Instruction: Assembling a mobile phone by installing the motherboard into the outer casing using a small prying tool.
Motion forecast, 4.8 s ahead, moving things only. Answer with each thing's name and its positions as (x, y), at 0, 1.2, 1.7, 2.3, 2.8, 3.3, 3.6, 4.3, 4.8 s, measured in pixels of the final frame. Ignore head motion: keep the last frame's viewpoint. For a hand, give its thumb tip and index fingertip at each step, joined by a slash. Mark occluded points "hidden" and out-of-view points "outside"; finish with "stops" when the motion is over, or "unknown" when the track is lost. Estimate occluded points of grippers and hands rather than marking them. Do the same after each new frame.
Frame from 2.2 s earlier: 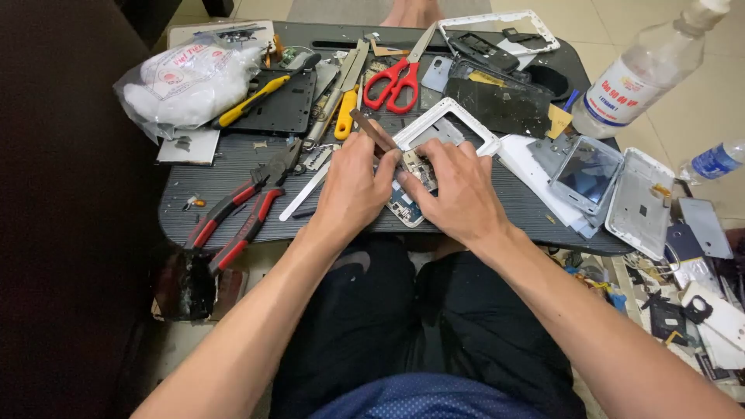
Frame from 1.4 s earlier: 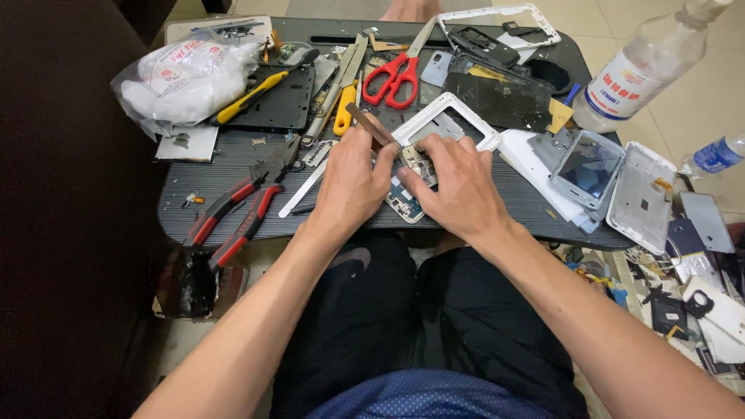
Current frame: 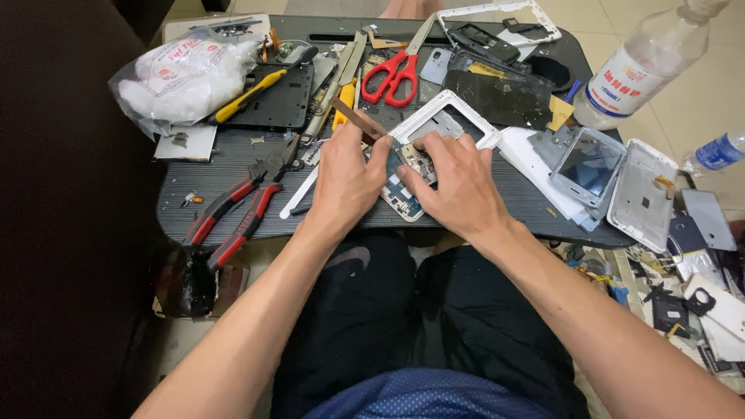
metal tweezers: (361, 122) (372, 124) (368, 125) (370, 125) (365, 124) (365, 123) (366, 123) (374, 135) (369, 173)
left hand: (386, 141)/(383, 137) (393, 143)/(390, 139) (391, 142)/(389, 138) (392, 141)/(390, 140) (391, 141)/(387, 138) (391, 141)/(387, 140) (391, 139)/(388, 137) (395, 145)/(388, 139) (396, 166)/(390, 163)
right hand: (401, 165)/(416, 148) (400, 163)/(417, 147) (401, 164)/(417, 147) (400, 165)/(415, 146) (401, 164)/(415, 147) (401, 165)/(416, 147) (402, 164)/(414, 147) (417, 168)/(413, 143) (429, 165)/(409, 143)

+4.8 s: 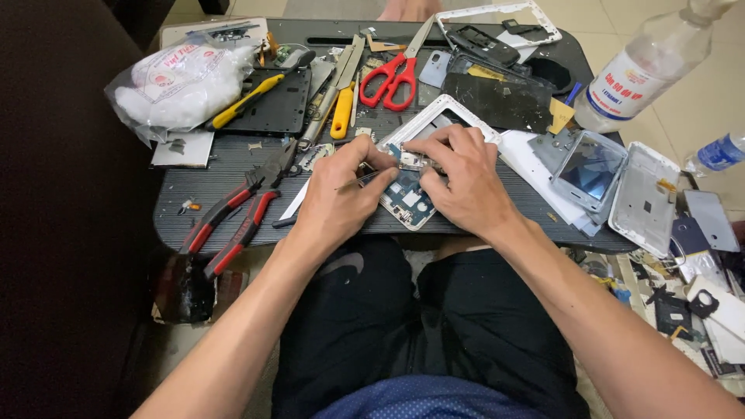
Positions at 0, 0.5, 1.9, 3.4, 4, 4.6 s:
metal tweezers: (368, 179) (364, 177) (360, 167) (337, 127) (326, 112) (244, 121)
left hand: (394, 172)/(389, 169) (389, 176)/(385, 172) (384, 168)/(379, 165) (372, 127)/(374, 130) (365, 115)/(371, 120) (265, 124)/(256, 149)
right hand: (428, 170)/(408, 148) (428, 169)/(406, 149) (427, 169)/(404, 150) (415, 171)/(403, 156) stops

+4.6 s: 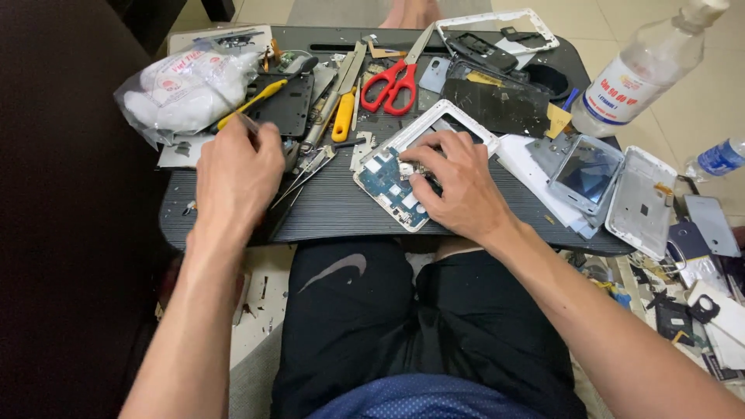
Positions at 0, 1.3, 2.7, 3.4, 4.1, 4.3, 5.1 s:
metal tweezers: (251, 126) (288, 145) stops
left hand: (271, 128)/(262, 153) (379, 180)/(379, 176) (389, 178)/(392, 175) (391, 180)/(391, 177) (392, 179)/(391, 175) (391, 181)/(390, 177) (381, 166)/(386, 165)

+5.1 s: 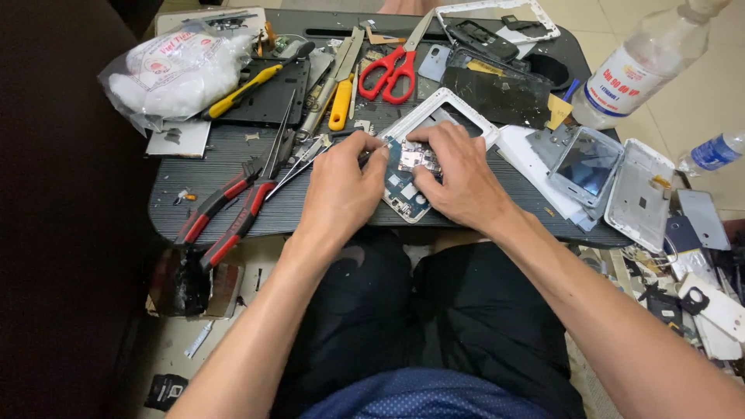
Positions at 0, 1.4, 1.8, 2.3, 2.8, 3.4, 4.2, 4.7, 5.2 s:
left hand: (380, 153)/(384, 152) (381, 171)/(372, 181) (382, 175)/(373, 180) (381, 173)/(374, 178) (386, 175)/(375, 179) (384, 177)/(375, 179) (384, 174)/(374, 178) stops
right hand: (417, 168)/(408, 138) (408, 177)/(404, 140) stops

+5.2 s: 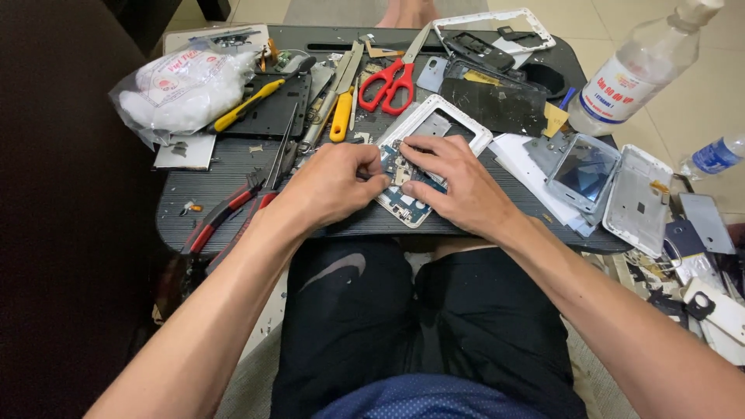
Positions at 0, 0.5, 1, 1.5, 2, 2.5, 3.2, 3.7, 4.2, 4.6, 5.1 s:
left hand: (378, 182)/(375, 188) (379, 180)/(374, 184) (364, 173)/(369, 167) (366, 176)/(372, 164) (370, 178)/(372, 169) (383, 185)/(385, 186) (389, 181)/(384, 183) (393, 184)/(388, 187) (394, 181)/(390, 179) stops

